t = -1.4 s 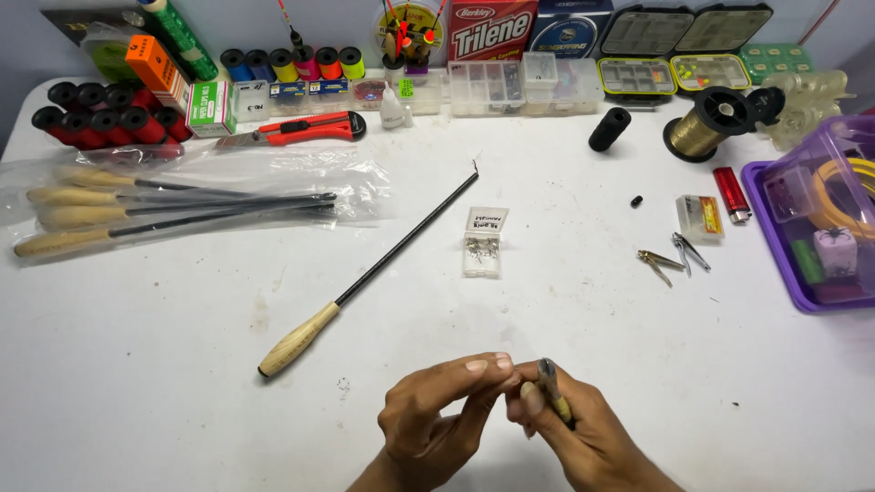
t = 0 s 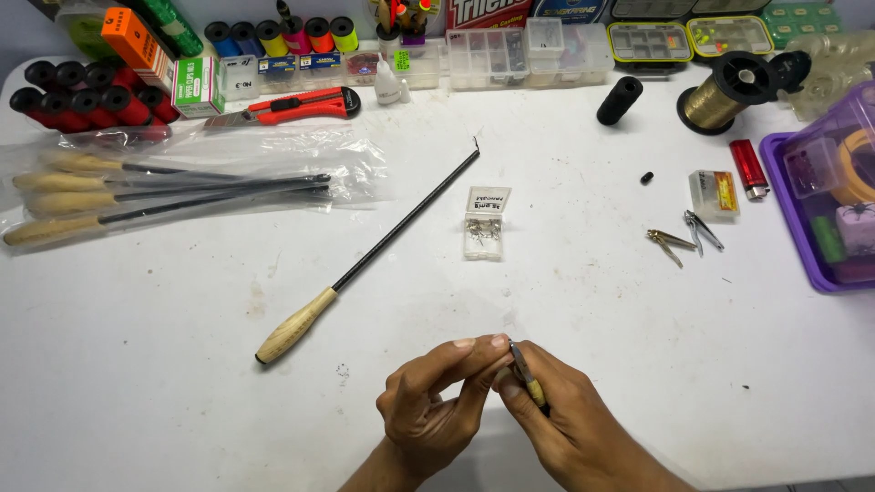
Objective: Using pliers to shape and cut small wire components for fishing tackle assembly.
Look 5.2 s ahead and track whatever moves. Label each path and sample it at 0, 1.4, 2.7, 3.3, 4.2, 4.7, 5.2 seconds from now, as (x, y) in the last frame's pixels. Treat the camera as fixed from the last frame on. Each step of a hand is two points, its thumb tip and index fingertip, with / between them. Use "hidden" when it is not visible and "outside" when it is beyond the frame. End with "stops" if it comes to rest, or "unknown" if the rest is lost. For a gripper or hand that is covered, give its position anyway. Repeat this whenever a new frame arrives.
small cutting pliers with black and yellow handles: (530, 381) (528, 376) (520, 332) (514, 278) (496, 259) stops
tiny metal fishing hook: (509, 342) (507, 337) (496, 295) (505, 239) hidden hidden hidden
left hand: (501, 361)/(468, 347) (502, 359)/(466, 342) (496, 313)/(462, 283) (500, 241)/(485, 214) (492, 233)/(490, 203) (490, 240)/(495, 218) (490, 241)/(496, 221)
right hand: (501, 377)/(481, 381) (501, 371)/(486, 381) (482, 335)/(516, 363) (474, 278)/(495, 306) (473, 270)/(489, 279) stops

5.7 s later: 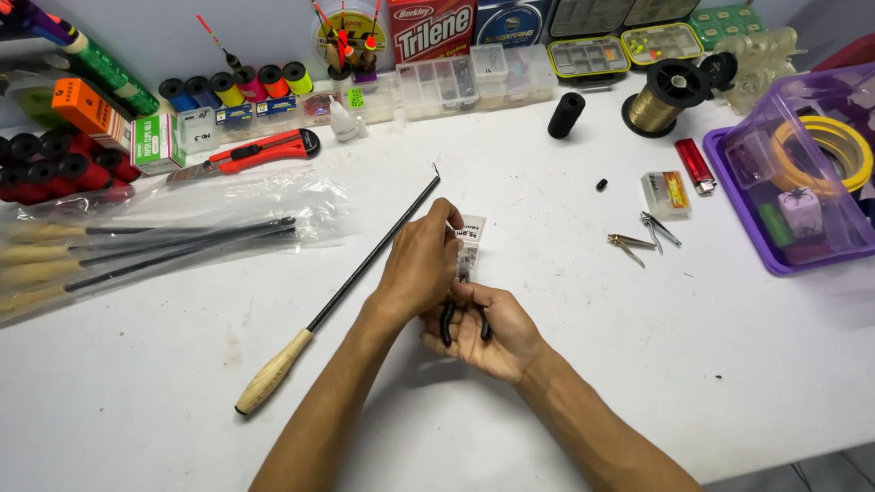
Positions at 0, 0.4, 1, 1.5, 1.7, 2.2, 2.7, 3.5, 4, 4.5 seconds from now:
small cutting pliers with black and yellow handles: (465, 303) (475, 312) (476, 313) (503, 291) (525, 272) (540, 263) (538, 263) (533, 263) stops
left hand: (453, 248)/(460, 231) (486, 200)/(500, 180) (491, 198)/(502, 192) (490, 192)/(496, 180) (455, 233)/(462, 221) (440, 256)/(452, 249) (441, 257)/(458, 245) (477, 272)/(469, 259) (477, 278)/(469, 266) (472, 277)/(458, 265)
right hand: (450, 286)/(434, 296) (464, 295)/(429, 310) (459, 302)/(431, 325) (487, 284)/(458, 297) (505, 269)/(483, 270) (520, 259)/(497, 261) (520, 258)/(496, 263) (489, 277)/(495, 268) (480, 289)/(494, 268) (478, 285)/(493, 265)

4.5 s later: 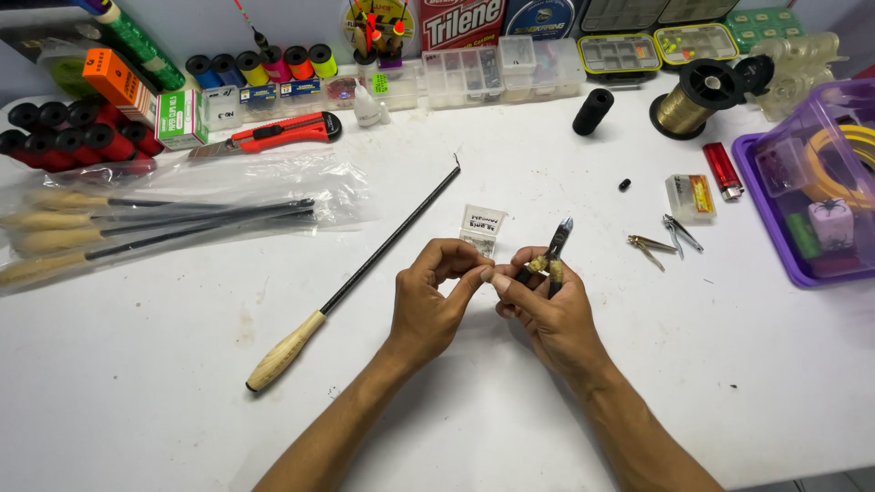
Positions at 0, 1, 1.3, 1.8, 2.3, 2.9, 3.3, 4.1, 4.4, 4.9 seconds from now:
small cutting pliers with black and yellow handles: (550, 262) (557, 289) (558, 295) (563, 265) (551, 270) (546, 273) (503, 309) stops
left hand: (491, 268)/(478, 255) (493, 284)/(486, 259) (492, 276)/(486, 265) (502, 281)/(486, 255) (493, 279)/(488, 257) (478, 283)/(475, 257) (474, 288)/(457, 277) (478, 290)/(452, 276) stops
right hand: (495, 277)/(512, 258) (493, 298)/(502, 272) (498, 289)/(508, 272) (510, 264)/(515, 250) (503, 273)/(505, 260) (515, 268)/(495, 268) (482, 307)/(461, 311) (482, 310)/(470, 324) (483, 308)/(473, 324) (484, 310)/(478, 328)

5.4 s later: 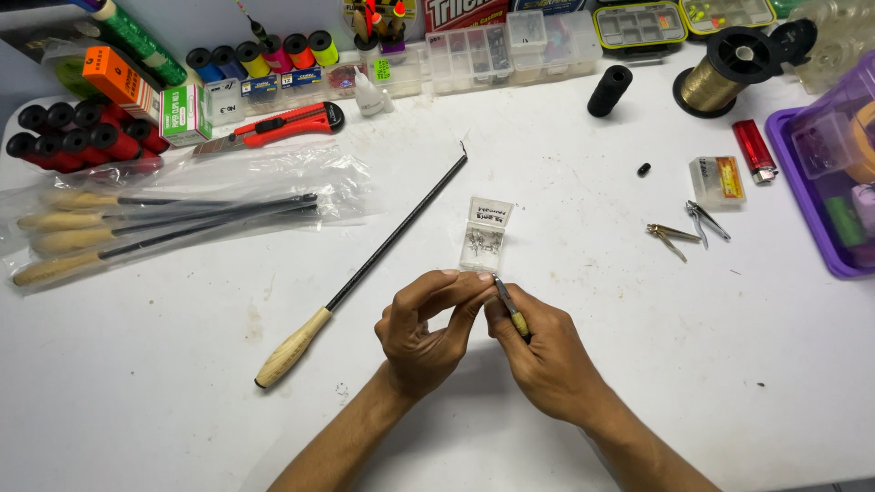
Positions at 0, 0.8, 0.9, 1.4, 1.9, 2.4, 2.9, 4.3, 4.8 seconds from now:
small cutting pliers with black and yellow handles: (514, 314) (520, 318) (521, 318) (516, 317) (513, 318) (515, 318) (505, 298) (494, 281) (495, 278)
small clear hook box with labelled lid: (484, 234) (484, 234) (484, 234) (484, 234) (484, 234) (484, 234) (484, 234) (484, 234) (505, 220)
left hand: (490, 294)/(456, 281) (491, 298)/(446, 282) (494, 299)/(449, 283) (488, 300)/(450, 286) (486, 298)/(452, 287) (487, 297)/(454, 286) (482, 267)/(462, 240) (482, 250)/(495, 237) (487, 247)/(499, 236)
right hand: (489, 304)/(489, 331) (492, 306)/(521, 335) (493, 307)/(519, 334) (492, 308)/(505, 332) (490, 311)/(485, 327) (491, 309)/(499, 336) (469, 295)/(479, 332) (479, 278)/(495, 298) (482, 278)/(497, 298)

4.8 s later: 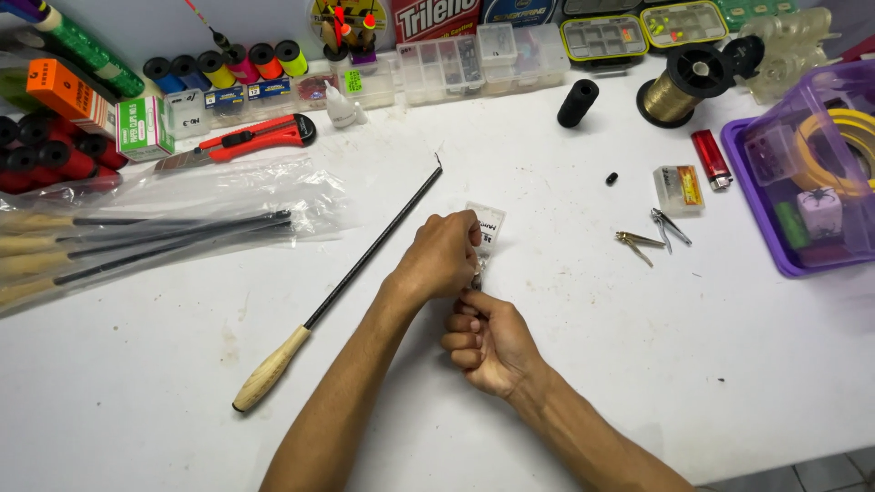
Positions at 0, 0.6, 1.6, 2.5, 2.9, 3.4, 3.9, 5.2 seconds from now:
small cutting pliers with black and yellow handles: (473, 291) (475, 313) (481, 315) (495, 309) (546, 280) stops
small clear hook box with labelled lid: (481, 239) (473, 255) (473, 255) (473, 255) (473, 255) (468, 258) (466, 262) (465, 268)
left hand: (464, 261)/(475, 250) (460, 217)/(476, 210) (513, 202)/(503, 196) (441, 242)/(445, 226) (449, 263)/(463, 250) (449, 265)/(469, 251) (447, 267)/(462, 251) (461, 261)/(474, 245)
right hand: (460, 292)/(475, 311) (468, 298)/(429, 307) (467, 301)/(434, 315) (488, 295)/(448, 296) (538, 268)/(498, 263) (541, 268)/(506, 267) (542, 268)/(507, 268) (523, 272)/(498, 275)

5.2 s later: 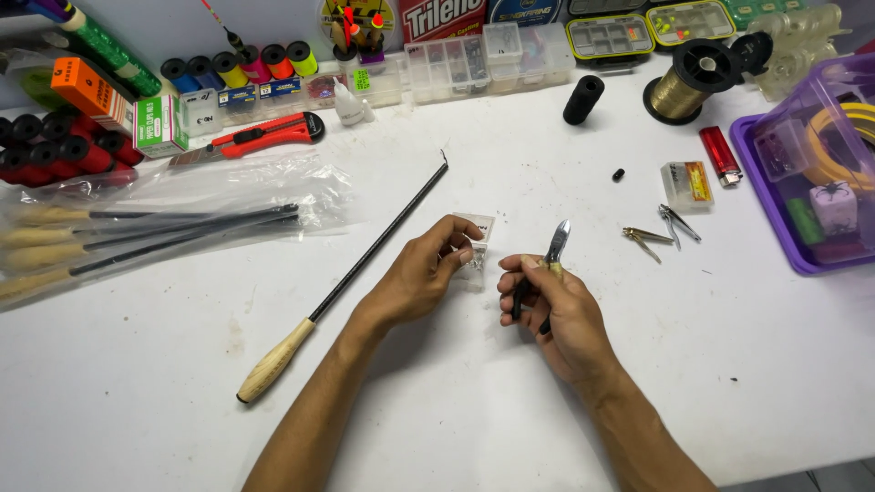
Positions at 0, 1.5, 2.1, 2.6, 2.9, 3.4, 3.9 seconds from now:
small cutting pliers with black and yellow handles: (547, 271) (549, 256) (550, 259) (540, 283) (506, 332) stops
tiny metal fishing hook: (473, 249) (497, 261) (497, 266) (480, 292) (485, 302) stops
left hand: (465, 251)/(478, 235) (501, 273)/(497, 249) (494, 275)/(497, 255) (472, 296)/(460, 271) (465, 314)/(444, 304) (468, 309)/(443, 297) (468, 311)/(443, 295)
right hand: (527, 262)/(502, 265) (501, 258)/(515, 247) (500, 268)/(519, 256) (503, 283)/(498, 288) (481, 326)/(469, 346) stops

